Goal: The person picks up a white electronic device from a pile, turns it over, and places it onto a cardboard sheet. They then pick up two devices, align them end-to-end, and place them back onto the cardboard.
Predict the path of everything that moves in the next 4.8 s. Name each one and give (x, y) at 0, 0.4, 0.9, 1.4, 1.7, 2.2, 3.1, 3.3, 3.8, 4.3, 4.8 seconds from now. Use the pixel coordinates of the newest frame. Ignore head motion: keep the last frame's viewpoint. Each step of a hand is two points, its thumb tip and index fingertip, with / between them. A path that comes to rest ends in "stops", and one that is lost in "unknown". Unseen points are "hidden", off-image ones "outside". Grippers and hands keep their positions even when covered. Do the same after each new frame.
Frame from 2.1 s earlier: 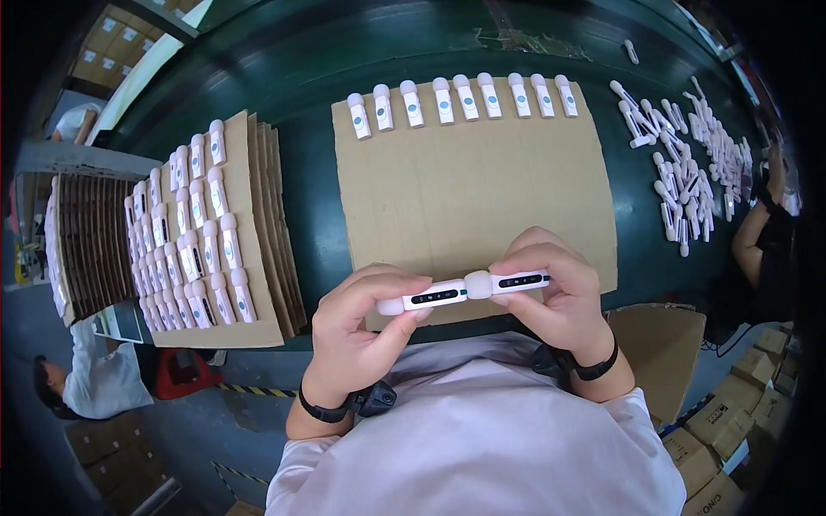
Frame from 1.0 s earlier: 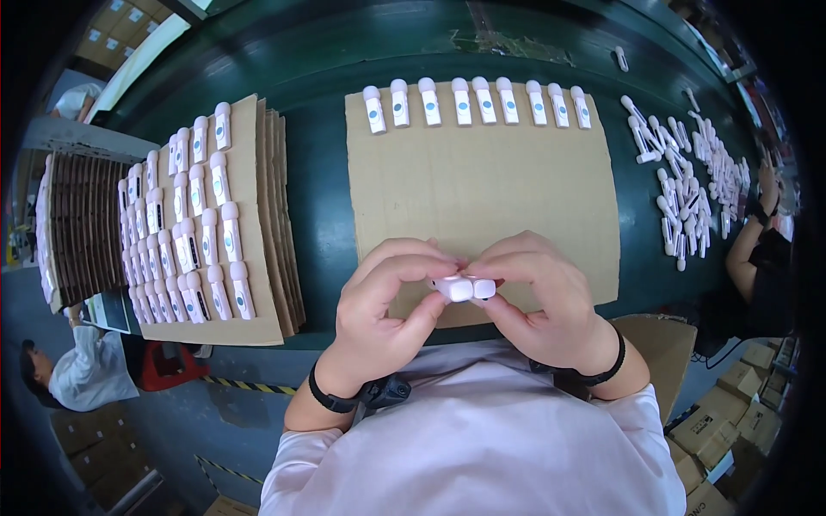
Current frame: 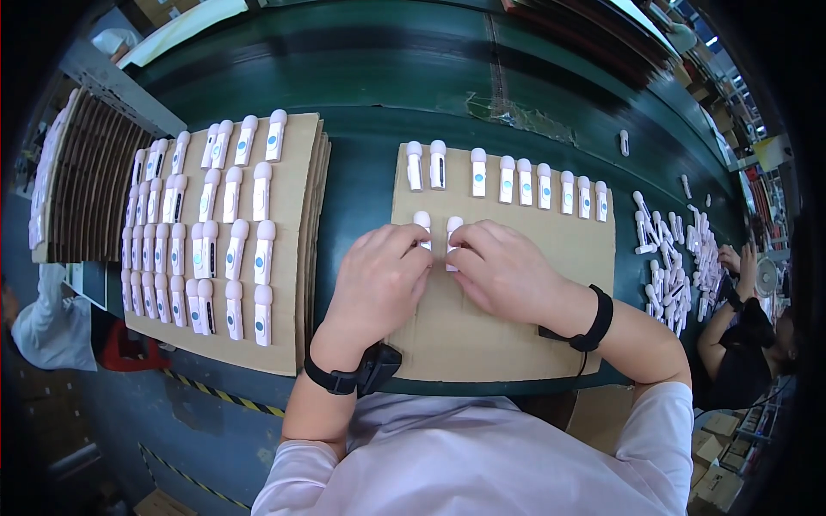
white wand device: (422, 230) (422, 215) (430, 212) stops
white wand device: (454, 241) (452, 224) (460, 212) stops
white wand device: (623, 142) (623, 142) (623, 142) (594, 129) (598, 133) (581, 346) (557, 371) (550, 368) (546, 362) (529, 368) (504, 264)
left hand: (423, 266)/(424, 260) (421, 253)/(425, 246) (426, 253)/(428, 239) (442, 286)/(441, 270) (446, 312)/(445, 296) (486, 360)/(497, 336) (483, 375)/(494, 350) (482, 374)/(491, 352) (489, 379)/(489, 347) (485, 363)/(491, 340) (449, 328)/(447, 299)
right hand: (463, 276)/(458, 263) (459, 258)/(455, 243) (501, 247)/(498, 220) (594, 146)/(594, 130) (599, 146)/(600, 138) (563, 361)/(563, 335) (507, 376)/(521, 352) (507, 374)/(520, 352) (511, 375)/(526, 351) (507, 371)/(521, 360) (503, 276)/(502, 258)

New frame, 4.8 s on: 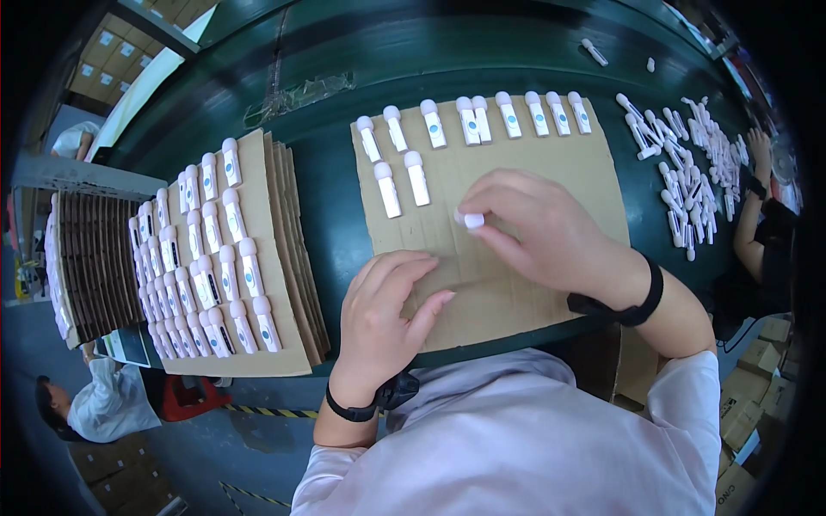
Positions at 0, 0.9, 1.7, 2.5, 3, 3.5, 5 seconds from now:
white wand device: (470, 219) (446, 174) stops
white wand device: (594, 52) (594, 52) (553, 50) (544, 311) (538, 321) (539, 314) (484, 191)
left hand: (444, 296)/(431, 268) (420, 269)/(412, 253) (408, 287)/(402, 280) (496, 331)/(496, 299) (503, 341)/(495, 308) (496, 332)/(494, 303) (404, 273)/(381, 233)
right hand: (481, 230)/(472, 212) (497, 184)/(487, 164) (563, 64)/(565, 56) (531, 322)/(520, 299) (524, 333)/(525, 306) (524, 323)/(527, 299) (499, 224)/(492, 209)

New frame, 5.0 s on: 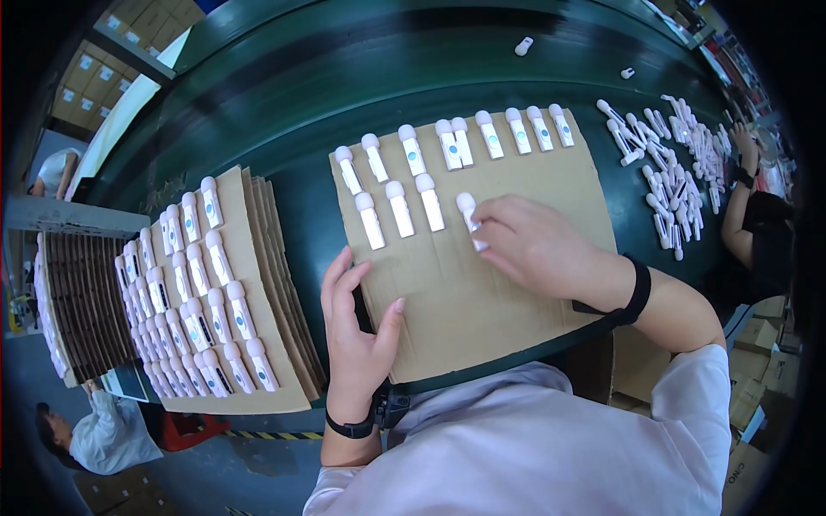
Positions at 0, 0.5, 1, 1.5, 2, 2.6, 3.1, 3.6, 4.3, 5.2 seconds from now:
white wand device: (472, 221) (465, 196) stops
white wand device: (523, 46) (523, 46) (523, 46) (483, 38) (516, 299) (515, 365) (518, 359) (521, 361) (514, 207) (491, 193)
left hand: (396, 305)/(370, 267) (396, 304)/(367, 263) (395, 306)/(358, 262) (379, 311)/(347, 273) (438, 345)/(416, 309) (491, 370)/(485, 345) (489, 365)/(489, 343) (493, 358)/(493, 337) (407, 309)/(398, 290) (366, 292)/(360, 283)
right hand: (488, 249)/(481, 236) (489, 223)/(480, 203) (520, 58)/(508, 43) (506, 48)/(502, 38) (530, 306)/(521, 283) (517, 357)/(520, 340) (522, 356)/(522, 336) (519, 364)/(528, 345) (520, 222)/(516, 206) (549, 108)/(556, 105)

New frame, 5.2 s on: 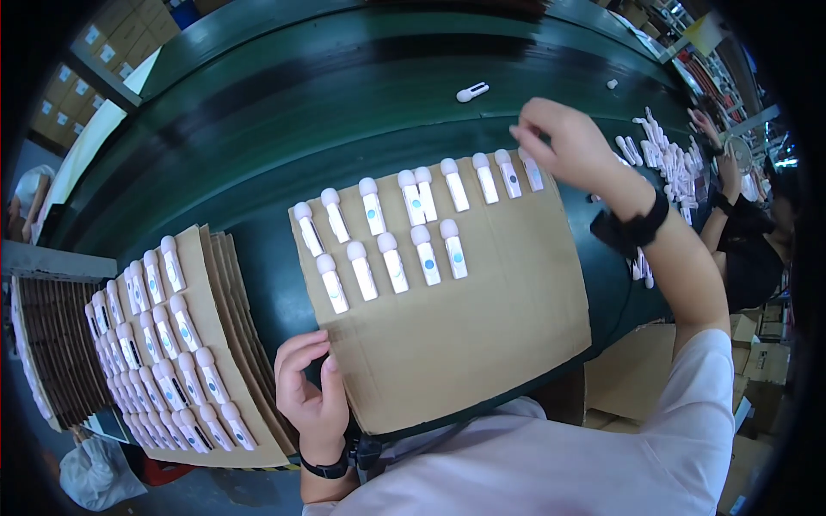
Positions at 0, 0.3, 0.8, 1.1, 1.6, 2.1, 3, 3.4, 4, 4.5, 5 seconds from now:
white wand device: (472, 92) (461, 92) (473, 141) (495, 369) (486, 424) (486, 423) (482, 378) (495, 255) (479, 237) stops
left hand: (330, 356)/(323, 347) (324, 354)/(320, 346) (325, 363)/(323, 355) (384, 402)/(379, 390) (466, 430)/(459, 407) (463, 424)/(467, 406) (424, 402)/(422, 383) (343, 378)/(327, 357) (317, 360)/(308, 340) (282, 360)/(292, 343) (266, 373)/(278, 357)
right hand: (520, 146)/(526, 144) (475, 91)/(472, 80) (490, 153)/(475, 140) (500, 371)/(483, 351) (491, 417)/(483, 408) (493, 415)/(494, 400) (488, 373)/(482, 364) (504, 276)/(501, 262) (511, 248)/(506, 225) (632, 173)/(631, 154) (641, 138)/(642, 125)

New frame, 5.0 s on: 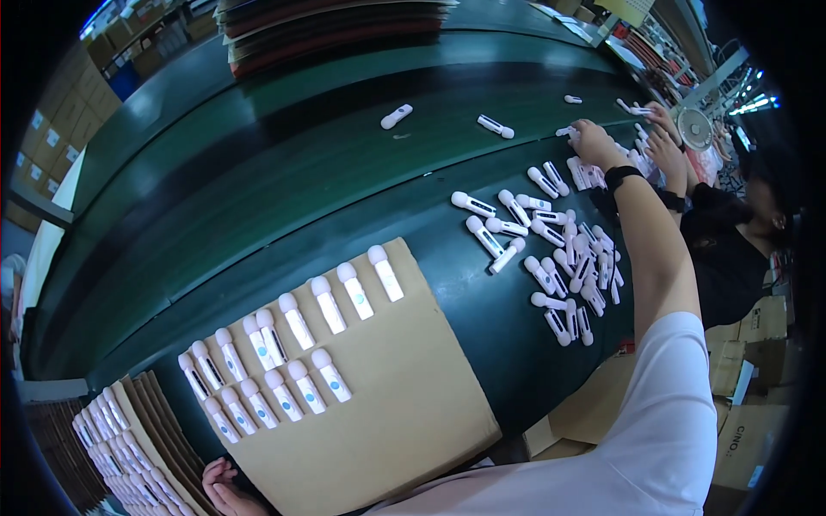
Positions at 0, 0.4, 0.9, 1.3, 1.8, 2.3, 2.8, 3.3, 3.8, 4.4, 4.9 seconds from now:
white wand device: (396, 116) (396, 116) (396, 116) (396, 116) (396, 116) (275, 172) (265, 258) outside outside outside outside
white wand device: (496, 126) (496, 126) (496, 126) (496, 126) (424, 142) (299, 145) (285, 273) outside outside outside outside
white wand device: (567, 132) (563, 125) (570, 113) hidden hidden hidden hidden hidden hidden hidden hidden
right hand: (575, 141)/(574, 125) (563, 133)/(568, 123) (564, 114)/(565, 117) (570, 142)/(566, 140) (433, 139)/(429, 125) (333, 133)/(314, 120) (358, 184)/(355, 158) outside outside outside outside

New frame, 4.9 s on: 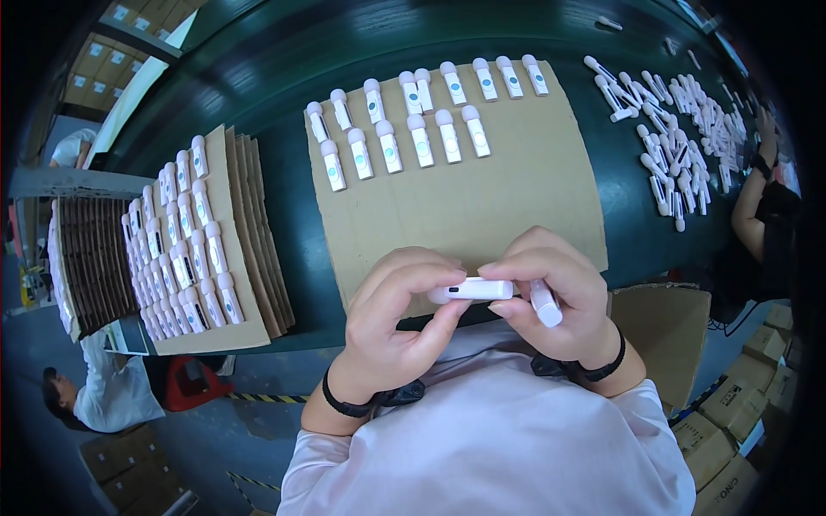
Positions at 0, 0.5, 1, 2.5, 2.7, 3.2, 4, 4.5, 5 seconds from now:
white wand device: (471, 290) (508, 140) (500, 133) (503, 124) stops
white wand device: (545, 303) (541, 158) (521, 159) (486, 278) (488, 277) (483, 283) (496, 277) (530, 160) (530, 133)
left hand: (460, 298)/(455, 273) (447, 287)/(439, 247) (445, 285)/(440, 245) (480, 306)/(457, 270) (480, 302)/(463, 266) (475, 299)/(467, 267) (473, 286)/(470, 261) (418, 281)/(408, 258) (386, 276)/(377, 259)
right hand: (490, 303)/(485, 274) (530, 162)/(521, 143) (523, 164)/(517, 149) (492, 297)/(489, 268) (493, 292)/(489, 259) (493, 293)/(488, 263) (500, 286)/(503, 269) (545, 184)/(540, 162) (548, 166)/(544, 157)

